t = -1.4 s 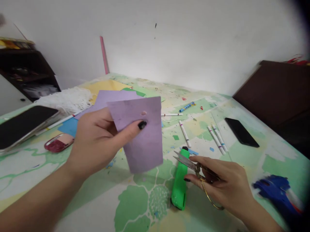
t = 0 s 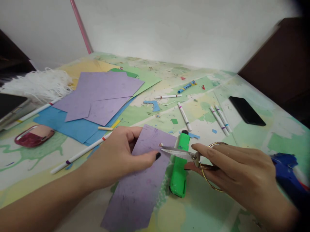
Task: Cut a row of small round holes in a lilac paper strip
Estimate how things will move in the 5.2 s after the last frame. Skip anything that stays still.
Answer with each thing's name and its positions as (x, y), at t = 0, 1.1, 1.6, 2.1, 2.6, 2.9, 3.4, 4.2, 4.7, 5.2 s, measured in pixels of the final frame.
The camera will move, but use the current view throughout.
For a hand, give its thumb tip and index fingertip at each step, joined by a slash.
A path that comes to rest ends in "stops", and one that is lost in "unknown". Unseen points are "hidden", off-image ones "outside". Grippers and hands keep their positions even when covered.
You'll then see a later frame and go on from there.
lilac paper strip: (141, 177) (143, 178) (147, 167) (148, 160) (140, 137) (141, 134) (134, 134) (134, 135) (134, 134) (134, 126)
gold-handled scissors: hidden hidden (211, 130) (212, 128) (227, 126) stops
green utility knife: (180, 166) (180, 166) (180, 166) (180, 166) (183, 163) (197, 145) (168, 146) (170, 149) (171, 150) hidden
left hand: (161, 155)/(162, 154) (162, 155)/(162, 152) (159, 145)/(159, 140) (157, 137)/(157, 132) (144, 122)/(142, 118) (143, 124)/(145, 116) (134, 120)/(139, 115) (132, 123)/(139, 124) (132, 122)/(138, 123) (132, 124)/(140, 122)
right hand: (195, 157)/(197, 153) (196, 158)/(196, 152) (207, 136)/(213, 137) (211, 131)/(209, 129) (180, 153)/(188, 154) (194, 137)/(186, 139) (175, 151)/(164, 118) (174, 153)/(165, 124) (175, 154)/(168, 123) (179, 156)/(169, 122)

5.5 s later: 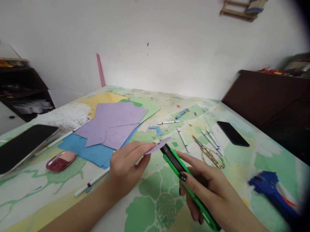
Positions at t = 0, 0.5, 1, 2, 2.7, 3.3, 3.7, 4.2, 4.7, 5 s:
lilac paper strip: (156, 148) (151, 144) (146, 167) (159, 158) (161, 157) (145, 174) (146, 175) (148, 178) stops
gold-handled scissors: (207, 151) (207, 151) (207, 151) (207, 151) (206, 152) (190, 164) (185, 164) (181, 162) stops
green utility knife: (188, 184) (192, 181) (191, 162) (188, 164) (183, 169) stops
left hand: (147, 150)/(156, 148) (137, 150)/(153, 146) (150, 145)/(154, 142) (152, 164)/(163, 169) (154, 166)/(163, 171) (154, 152)/(157, 148) (155, 154)/(157, 156) (157, 158)/(161, 159) (158, 158)/(163, 159) (159, 157)/(164, 154)
right hand: (180, 172)/(171, 152) (184, 166)/(175, 158) (189, 160)/(188, 164) (185, 163)/(180, 160) (208, 157)/(211, 149) (199, 173)/(191, 156) (194, 176)/(187, 159) (192, 172)/(184, 159) stops

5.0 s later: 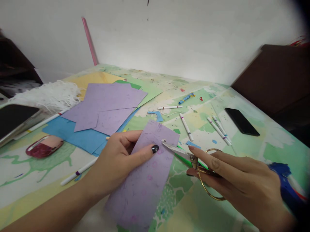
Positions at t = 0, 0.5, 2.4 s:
gold-handled scissors: hidden (194, 157) (208, 144)
right hand: (200, 166)/(190, 150) (203, 163)/(193, 147) (211, 149)/(209, 136)

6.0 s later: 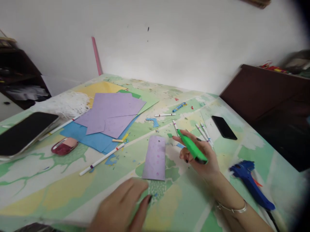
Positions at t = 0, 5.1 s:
green utility knife: (192, 146) (171, 145)
right hand: (196, 140)/(183, 135) (160, 152)/(153, 148)

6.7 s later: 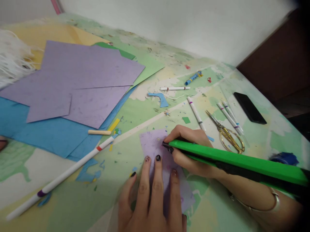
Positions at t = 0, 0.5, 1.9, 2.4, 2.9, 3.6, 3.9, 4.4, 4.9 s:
lilac paper strip: (166, 173) (165, 173) (167, 167) (175, 163) (182, 159) stops
green utility knife: (235, 163) (236, 162) (237, 157) (251, 155) (265, 148) (223, 127) stops
left hand: (176, 201)/(175, 174) (173, 199)/(176, 174) (180, 194)/(178, 171) unknown
right hand: (177, 150)/(169, 146) (176, 150)/(169, 147) (182, 137)/(180, 128) (196, 132)/(196, 125) (198, 126)/(198, 120) (181, 144)/(173, 137) (180, 144)/(173, 138) (180, 146)/(174, 138) (180, 146)/(183, 139)

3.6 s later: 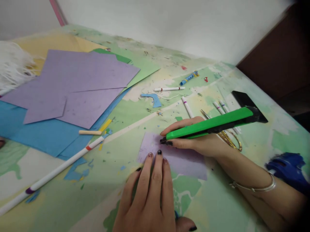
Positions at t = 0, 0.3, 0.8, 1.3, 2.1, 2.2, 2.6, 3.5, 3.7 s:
green utility knife: (211, 125) (210, 126) (209, 127) (209, 126) (211, 126) (214, 128) (221, 134) (226, 143) (230, 139)
left hand: (191, 207)/(167, 163) (190, 206)/(166, 163) (193, 203)/(167, 163) (192, 204)/(166, 163) (185, 201)/(167, 163) (182, 199)/(168, 164) (180, 202)/(164, 162) (182, 210)/(165, 162) (183, 208)/(165, 162)
right hand: (169, 143)/(163, 136) (169, 143)/(162, 137) (169, 145)/(163, 137) (169, 145)/(172, 138) (168, 144)/(173, 139) (168, 143)/(174, 140) (170, 144)/(166, 139) (170, 145)/(172, 141) (172, 141)/(174, 136)

